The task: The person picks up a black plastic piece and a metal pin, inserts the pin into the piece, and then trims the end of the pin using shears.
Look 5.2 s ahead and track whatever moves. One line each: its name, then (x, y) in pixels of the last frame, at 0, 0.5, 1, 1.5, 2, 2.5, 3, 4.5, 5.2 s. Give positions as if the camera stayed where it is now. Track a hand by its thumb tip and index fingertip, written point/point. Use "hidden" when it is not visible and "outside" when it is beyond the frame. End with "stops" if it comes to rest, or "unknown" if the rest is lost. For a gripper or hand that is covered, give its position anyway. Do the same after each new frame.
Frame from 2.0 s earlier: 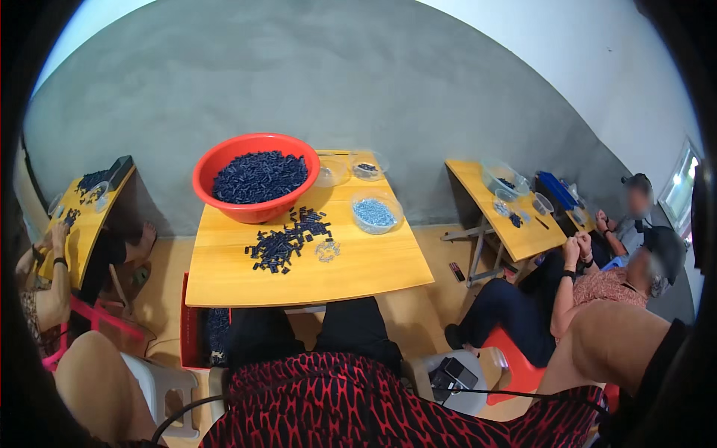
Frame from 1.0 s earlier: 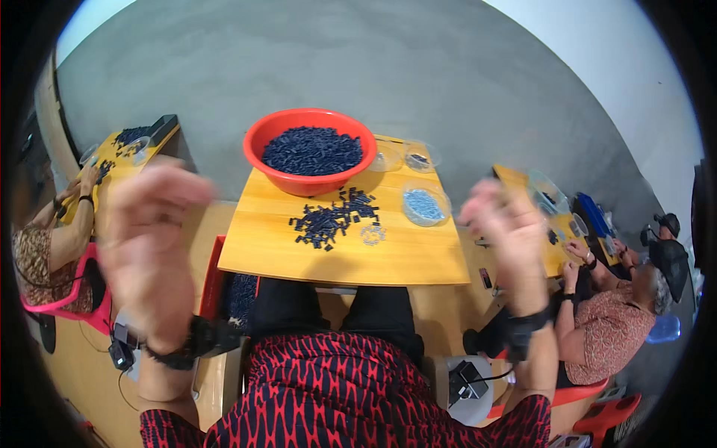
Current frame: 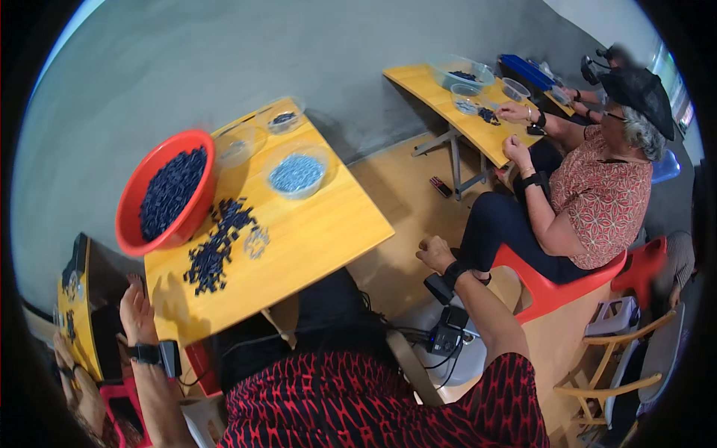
left hand: (128, 290)/(134, 287) (143, 316)/(143, 319) (146, 316)/(140, 315) (146, 320)/(135, 319) (156, 313)/(145, 311) (148, 306)/(141, 300) (181, 308)/(179, 302) (232, 319)/(227, 311) (219, 310)/(221, 308)
right hand: (416, 253)/(420, 247) (396, 213)/(400, 208) (371, 222)/(369, 215) (365, 226)/(365, 225) (394, 261)/(394, 260) (415, 182)/(415, 183) (269, 252)/(264, 245) (236, 308)/(229, 306) (264, 271)/(259, 267)

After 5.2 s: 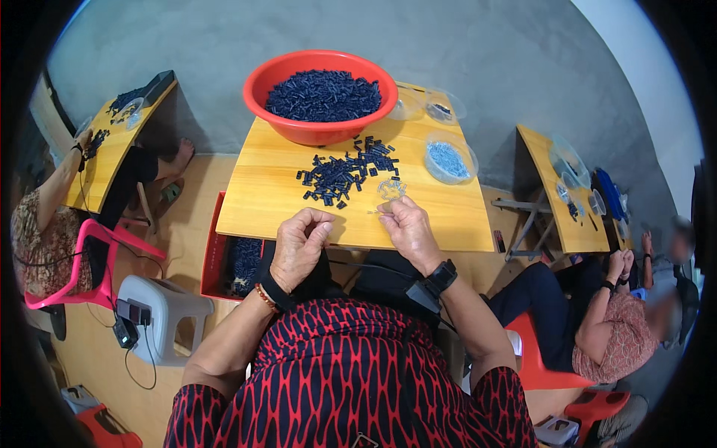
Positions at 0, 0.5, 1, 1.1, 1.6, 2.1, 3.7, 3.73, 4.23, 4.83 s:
black plastic piece: hidden (327, 220) (340, 232) (341, 233) (341, 234) (340, 231) (303, 210) (303, 210) (327, 221) (333, 226)
black plastic piece: hidden hidden (338, 206) (338, 206) (338, 206) (338, 206) (341, 208) (341, 207) (346, 218) (340, 222)
left hand: (331, 224)/(331, 223) (327, 223)/(329, 218) (337, 236)/(335, 230) (339, 237)/(335, 232) (339, 239)/(330, 237) (338, 237)/(329, 235) (304, 214)/(304, 206) (304, 215)/(304, 206) (327, 225)/(327, 218) (333, 231)/(332, 225)
right hand: (387, 217)/(384, 211) (388, 209)/(390, 207) (352, 232)/(352, 231) (353, 231)/(351, 231) (349, 233)/(345, 224) (349, 231)/(348, 230) (350, 207)/(348, 204) (350, 207)/(349, 205) (353, 223)/(354, 219) (347, 221)/(344, 214)

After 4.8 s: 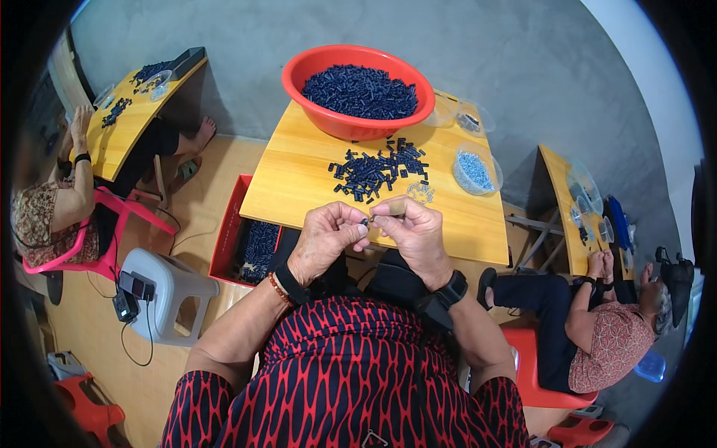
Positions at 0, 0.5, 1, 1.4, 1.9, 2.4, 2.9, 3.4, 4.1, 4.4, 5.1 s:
left hand: (364, 227)/(363, 220) (365, 228)/(365, 224) (362, 231)/(361, 226) (356, 222)/(359, 221) (362, 228)/(366, 230) (365, 232)/(364, 234) (239, 167)/(235, 174) (230, 209)/(231, 210) (325, 190)/(329, 188) (344, 204)/(349, 197) (345, 203)/(339, 193)
right hand: (379, 219)/(377, 211) (377, 220)/(376, 213) (375, 225)/(368, 225) (362, 240)/(364, 213) (366, 236)/(374, 229) (364, 243)/(366, 229) (392, 203)/(389, 195) (427, 193)/(423, 185) (408, 213)/(406, 210) stops

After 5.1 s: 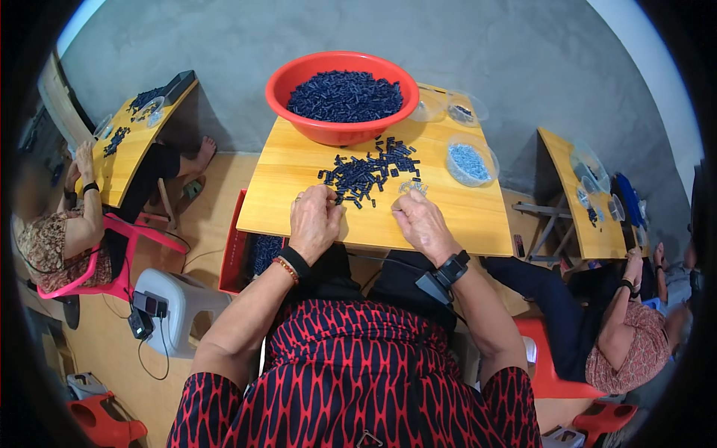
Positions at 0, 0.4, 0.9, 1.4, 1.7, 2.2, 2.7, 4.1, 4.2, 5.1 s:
black plastic piece: hidden hidden (347, 209) (362, 225) (363, 228) (367, 232) (370, 242) (359, 230) stops
black plastic piece: hidden hidden hidden hidden (377, 203) (377, 203) (377, 203) (367, 221) (367, 221) hidden
left hand: (338, 209)/(331, 199) (335, 205)/(330, 201) (343, 210)/(341, 206) (358, 229)/(356, 223) (360, 232)/(357, 227) (364, 238)/(360, 235) (367, 247)/(363, 242) (358, 233)/(357, 229) stops
right hand: (399, 213)/(400, 210) (403, 207)/(406, 205) (374, 215)/(369, 208) (376, 222)/(372, 211) (378, 225)/(378, 220) (379, 231)/(377, 226) (380, 248)/(377, 243) (378, 219)/(372, 213) (377, 220)/(372, 214) (366, 222)/(365, 222)

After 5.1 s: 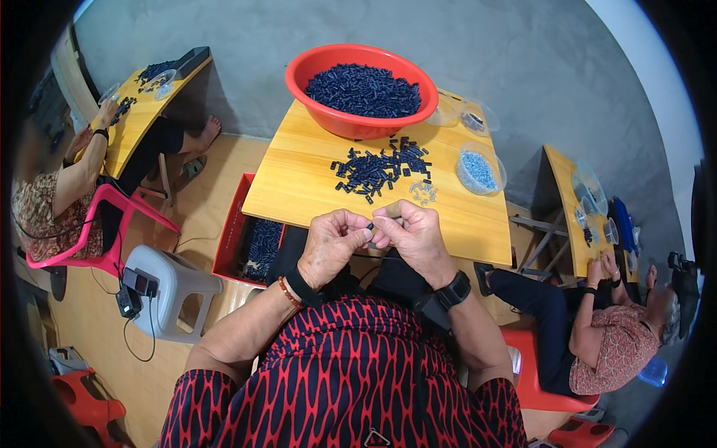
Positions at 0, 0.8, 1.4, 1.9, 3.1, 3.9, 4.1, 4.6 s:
black plastic piece: hidden hidden (369, 243) (372, 226) hidden (379, 230) stops
right hand: (378, 218)/(376, 218) (374, 223)/(371, 226) (375, 231)/(370, 213) (378, 225)/(376, 221) (381, 230)/(382, 234) (386, 229)/(383, 223) stops

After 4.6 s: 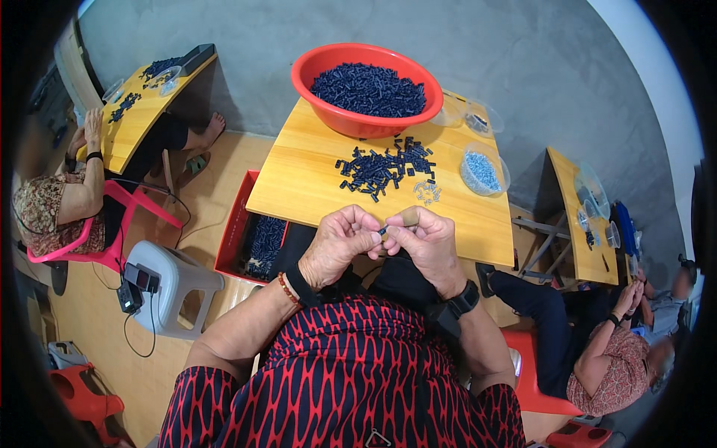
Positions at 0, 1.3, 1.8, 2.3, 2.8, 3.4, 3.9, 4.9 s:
right hand: (392, 229)/(389, 223) (373, 240)/(379, 216) (379, 239)/(380, 223) (374, 245)/(374, 228) (374, 239)/(376, 220) (373, 238)/(375, 224) (373, 239)/(371, 223) (393, 212)/(386, 207)

